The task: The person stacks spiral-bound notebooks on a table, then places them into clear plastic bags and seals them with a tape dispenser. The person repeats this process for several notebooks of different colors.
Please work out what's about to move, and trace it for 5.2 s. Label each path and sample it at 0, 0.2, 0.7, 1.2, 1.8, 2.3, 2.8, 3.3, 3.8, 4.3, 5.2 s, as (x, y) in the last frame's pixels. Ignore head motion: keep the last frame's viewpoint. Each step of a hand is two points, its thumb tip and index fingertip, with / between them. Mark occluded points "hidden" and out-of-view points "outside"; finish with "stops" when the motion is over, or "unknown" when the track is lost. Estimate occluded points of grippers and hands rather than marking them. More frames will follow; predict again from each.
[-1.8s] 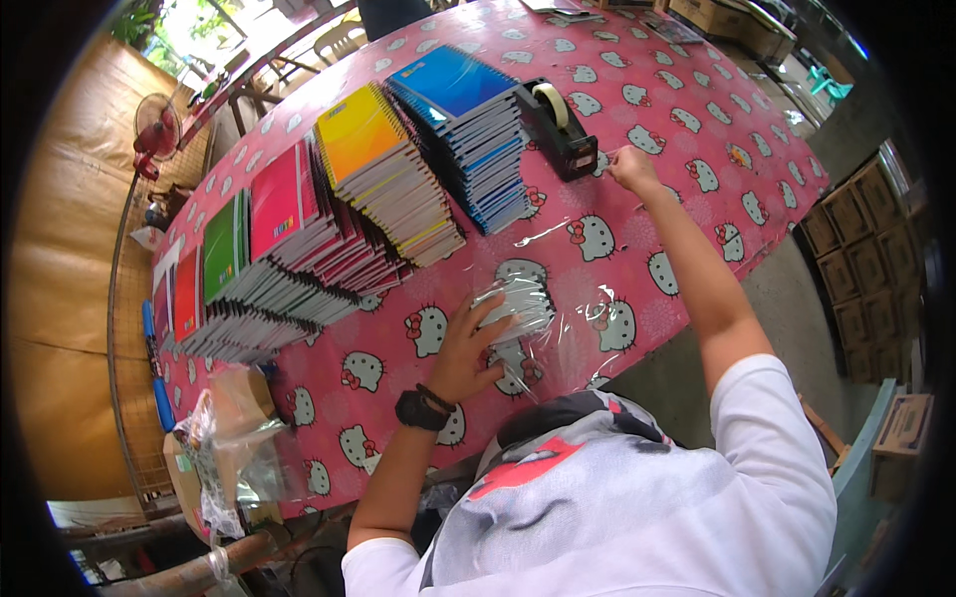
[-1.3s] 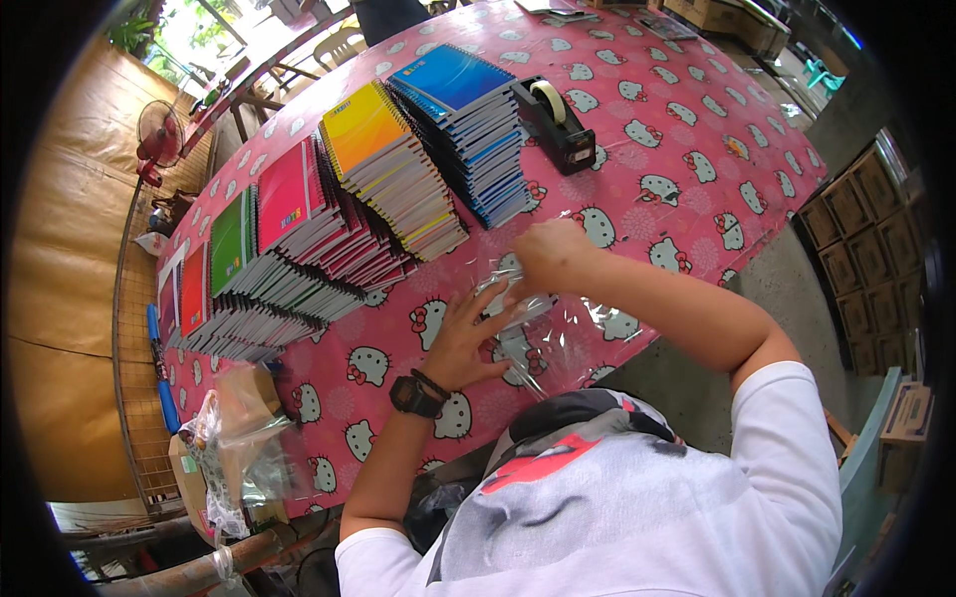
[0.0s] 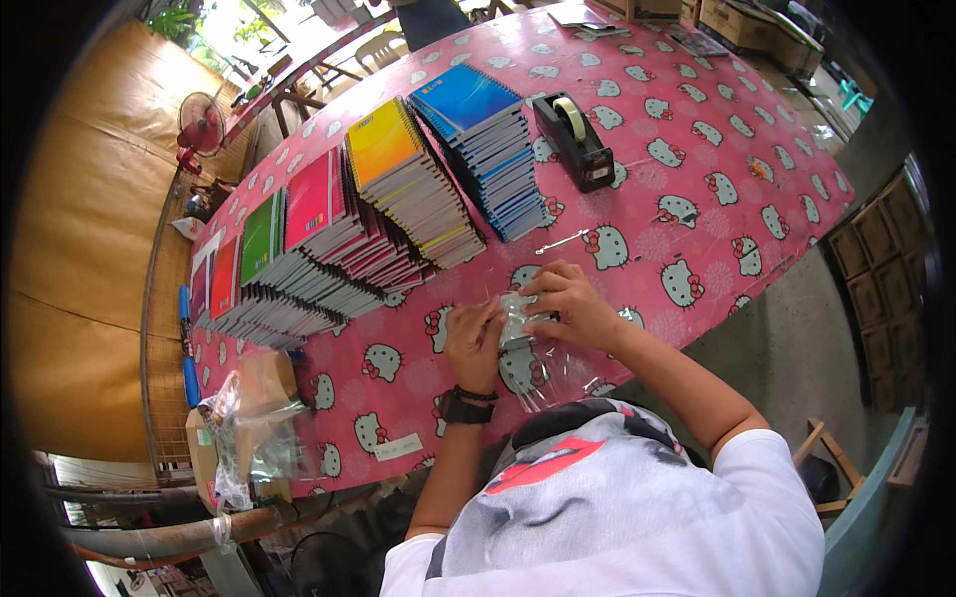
plastic-wrapped notebook bundle with purple cover: (518, 318) (512, 314) (516, 309) (517, 311) (520, 311) (520, 305) (553, 275) (549, 300) (548, 294) stops
strip of clear tape: hidden hidden hidden (597, 151) (491, 297) hidden hidden hidden hidden hidden hidden
left hand: (506, 321)/(497, 302) (499, 313)/(468, 287) (555, 350)/(518, 305) (558, 350)/(519, 306) (556, 351)/(523, 302) (546, 347)/(493, 288) (547, 328)/(492, 260) (512, 253)/(500, 218) (519, 232)/(515, 209) (524, 333)/(519, 304) (505, 345)/(533, 300)
right hand: (532, 333)/(530, 312) (521, 322)/(524, 302) (566, 184)/(562, 181) (602, 161)/(604, 165) (506, 313)/(511, 289) (562, 262)/(575, 264) (573, 315)/(560, 268) (573, 233)/(574, 226) (578, 295)/(569, 282) (601, 315)/(569, 299) (604, 335)/(548, 311)

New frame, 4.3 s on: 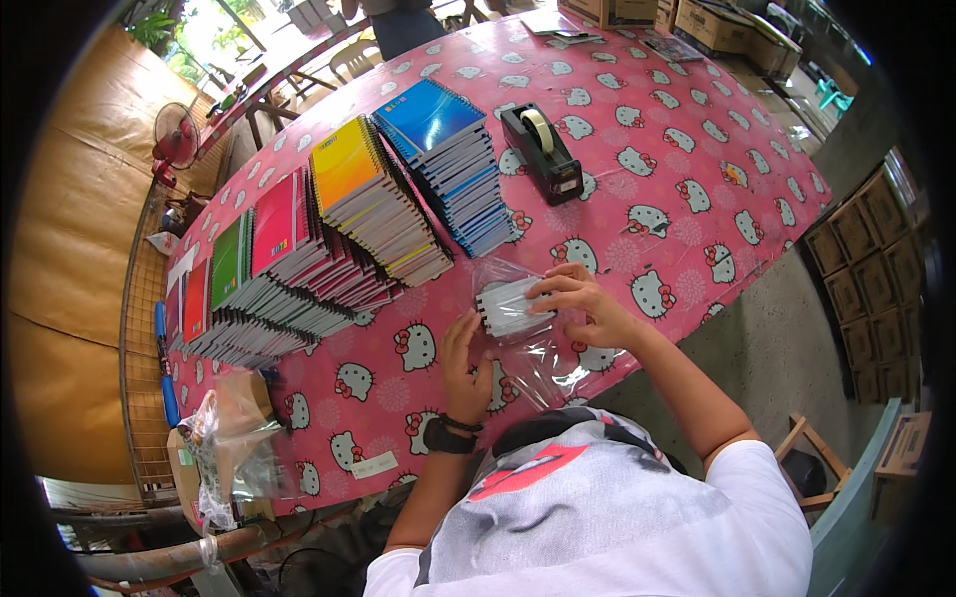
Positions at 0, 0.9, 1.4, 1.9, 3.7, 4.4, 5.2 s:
left hand: (492, 350)/(486, 322) (475, 361)/(500, 317) (485, 364)/(511, 315) (501, 362)/(522, 317) (513, 327)/(509, 297) (498, 285)/(500, 280) (494, 299)/(497, 281)
right hand: (569, 330)/(536, 315) (573, 349)/(516, 328) (577, 350)/(511, 331) (578, 155)/(581, 157) (530, 283)/(530, 273) (524, 298)/(525, 263) (494, 270)/(487, 258)

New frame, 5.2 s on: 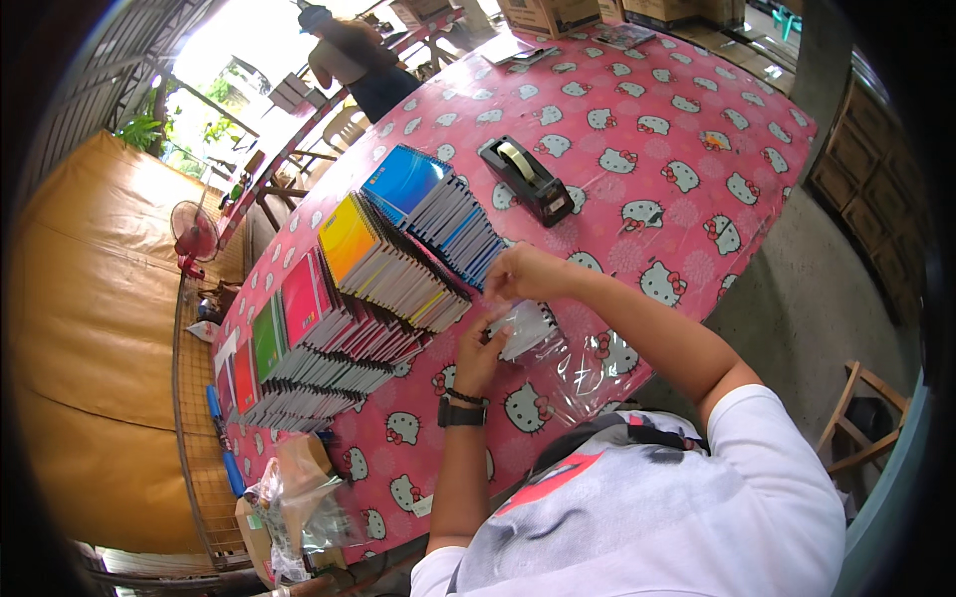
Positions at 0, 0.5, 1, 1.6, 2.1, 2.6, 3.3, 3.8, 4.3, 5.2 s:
plastic-wrapped notebook bundle with purple cover: (524, 330) (527, 329) (520, 331) (515, 327) (525, 329) (525, 329) (526, 329) (535, 323) (544, 308) (570, 302)
clear plastic sheet: (572, 355) (572, 355) (572, 355) (572, 355) (572, 355) (572, 355) (572, 355) (572, 355) (572, 355) (548, 352)
strip of clear tape: hidden hidden hidden hidden hidden hidden (517, 251) (506, 309) hidden hidden
left hand: (510, 329)/(510, 312) (502, 314)/(499, 294) (502, 336)/(494, 303) (512, 337)/(502, 322) (501, 327)/(472, 311) (569, 353)/(529, 322) (568, 357)/(530, 322) (567, 344)/(529, 298) (557, 337)/(515, 287) (532, 378)/(506, 350)
right hand: (501, 303)/(493, 294) (492, 293)/(493, 279) (527, 337)/(510, 310) (528, 334)/(524, 322) (516, 322)/(516, 302) (546, 192)/(549, 190) (523, 246)/(527, 254) (519, 318)/(526, 291) (538, 289)/(525, 283) (593, 290)/(596, 267)

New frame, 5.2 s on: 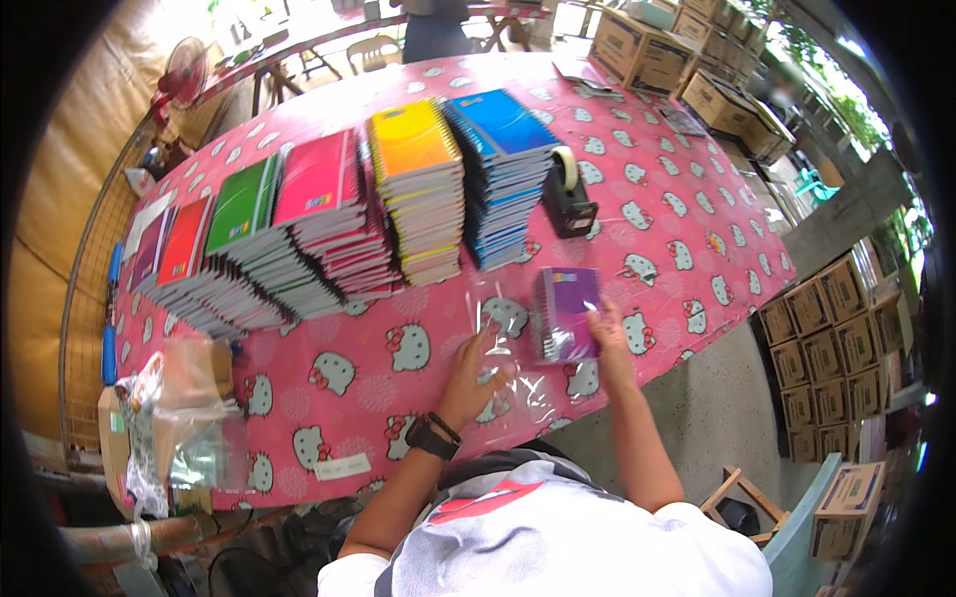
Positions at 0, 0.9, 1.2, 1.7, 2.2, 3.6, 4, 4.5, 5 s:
plastic-wrapped notebook bundle with purple cover: (568, 313) (599, 182) stops
clear plastic sheet: (526, 351) (524, 349) (454, 363) (437, 386) (412, 365) (397, 394) stops
purple spiral notebook: (149, 249) (149, 249) (149, 249) (149, 249) (149, 249) (409, 361) (437, 378) hidden hidden
red spiral notebook: (184, 239) (184, 239) (184, 239) (184, 239) (184, 239) (182, 240) (171, 317) (417, 390) (422, 389)
left hand: (503, 369)/(483, 331) (477, 366)/(463, 366) (402, 377)/(396, 365) (413, 378)/(396, 357) (413, 388)/(396, 355) (369, 375)/(368, 364) (416, 377)/(408, 367) (405, 384)/(407, 371) (407, 377)/(408, 370)
right hand: (592, 312)/(595, 294) (602, 242)/(602, 230) (485, 373)/(463, 351) (448, 380)/(446, 340) (445, 379)/(440, 342) (202, 280)/(205, 255) (190, 289)/(193, 271) (351, 313)/(350, 287) (242, 229)/(232, 217)

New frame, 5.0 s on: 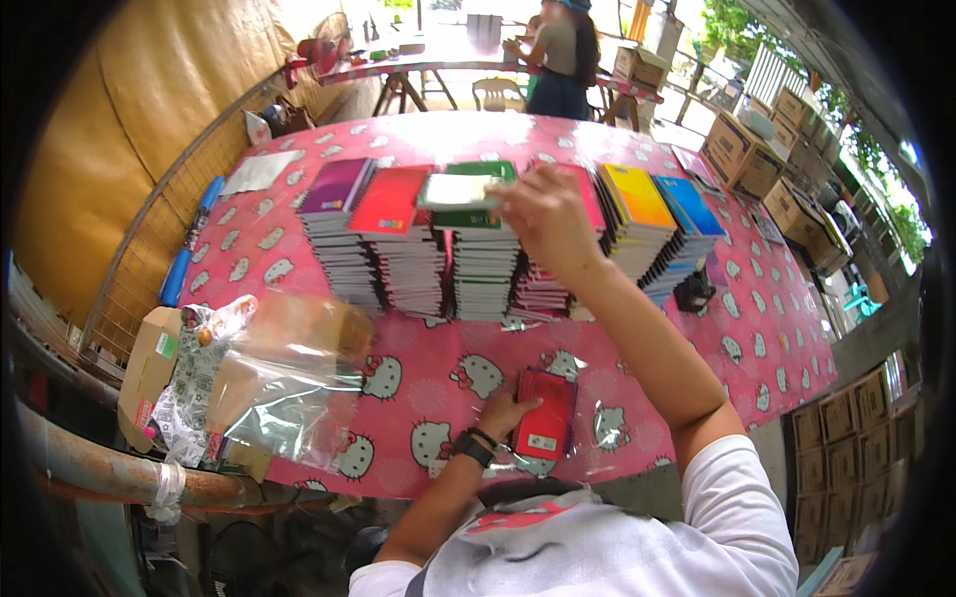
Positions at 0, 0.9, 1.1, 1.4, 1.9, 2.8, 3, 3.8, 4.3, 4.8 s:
red spiral notebook: (544, 413) (558, 417) (558, 419) (560, 418) (561, 419) (560, 419) (564, 421) (561, 425) (559, 422) (566, 440)
green spiral notebook: (463, 196) hidden hidden hidden hidden (530, 409) (535, 410) (522, 384) (520, 383) (523, 390)
green spiral notebook: (460, 190) (528, 421) (530, 423) (531, 421) (533, 422) (469, 190) (482, 192) stops
pink spiral notebook: (575, 191) (575, 191) (575, 191) (575, 191) (575, 191) (575, 191) (561, 194) (531, 424) (530, 422) (541, 422)
yellow spiral notebook: (638, 197) (638, 197) (638, 197) (638, 197) (638, 197) (638, 197) (638, 197) (638, 197) (623, 188) (579, 369)
left hand: (539, 399)/(534, 393) (532, 409)/(531, 395) (528, 401)/(528, 392) (528, 402)/(528, 394) (533, 399)/(523, 381) (528, 393)/(529, 387) (534, 399)/(535, 389) (532, 408)/(529, 389) (534, 405)/(530, 395) (496, 372)/(531, 377)
right hand: (503, 210)/(496, 194) (564, 236)/(566, 211) (568, 233)/(565, 211) (548, 231)/(552, 196) (518, 356)/(514, 315) (481, 229)/(494, 199) (563, 224)/(565, 208) (570, 419)/(575, 407) (612, 217)/(612, 208) (610, 385)/(617, 388)

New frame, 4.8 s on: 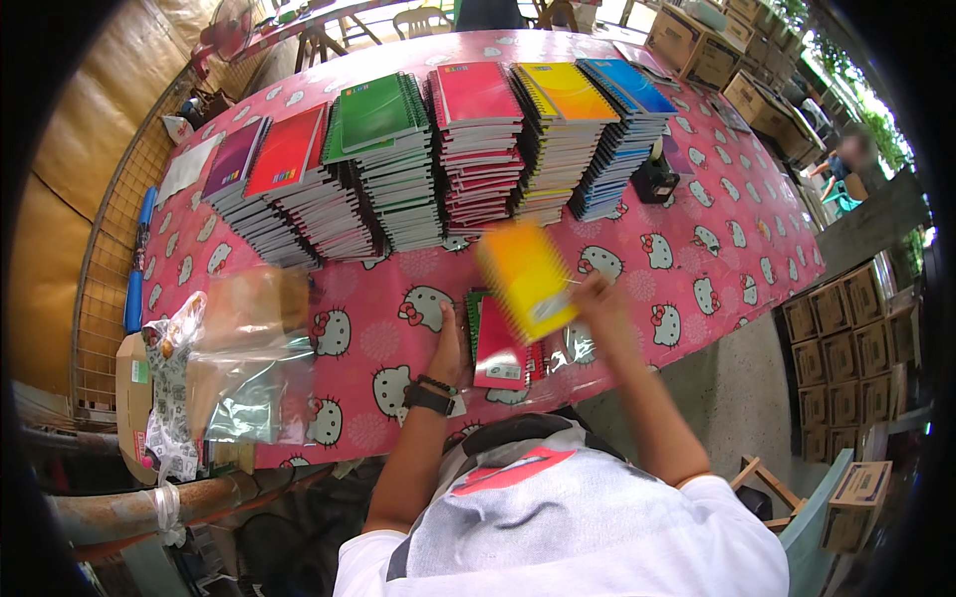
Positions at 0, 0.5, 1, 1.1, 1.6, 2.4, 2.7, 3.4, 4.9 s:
clear plastic sheet: (526, 325) (526, 325) (526, 325) (526, 325) (526, 325) (527, 315) (527, 307) (517, 308) (494, 326)
yellow spiral notebook: (527, 279) (496, 337) (492, 336) (485, 339) hidden hidden hidden hidden hidden
blue spiral notebook: (627, 87) (607, 77) (629, 159) (543, 272) (527, 346) (515, 307) (509, 298) stops
left hand: (442, 299)/(483, 297) (484, 330)/(478, 308) (469, 321)/(475, 310) (450, 315)/(471, 308) (509, 365)/(490, 306) (519, 297)/(511, 302) (512, 287)/(499, 304) (510, 289)/(492, 279) (478, 303)/(484, 311)
right hand: (567, 291)/(576, 294) (598, 101)/(623, 79) (644, 188)/(639, 170) (571, 288)/(565, 268) (541, 362)/(546, 294) (558, 330)/(565, 289) (583, 307)/(595, 282) (528, 331)/(515, 316) (518, 316)/(507, 276)

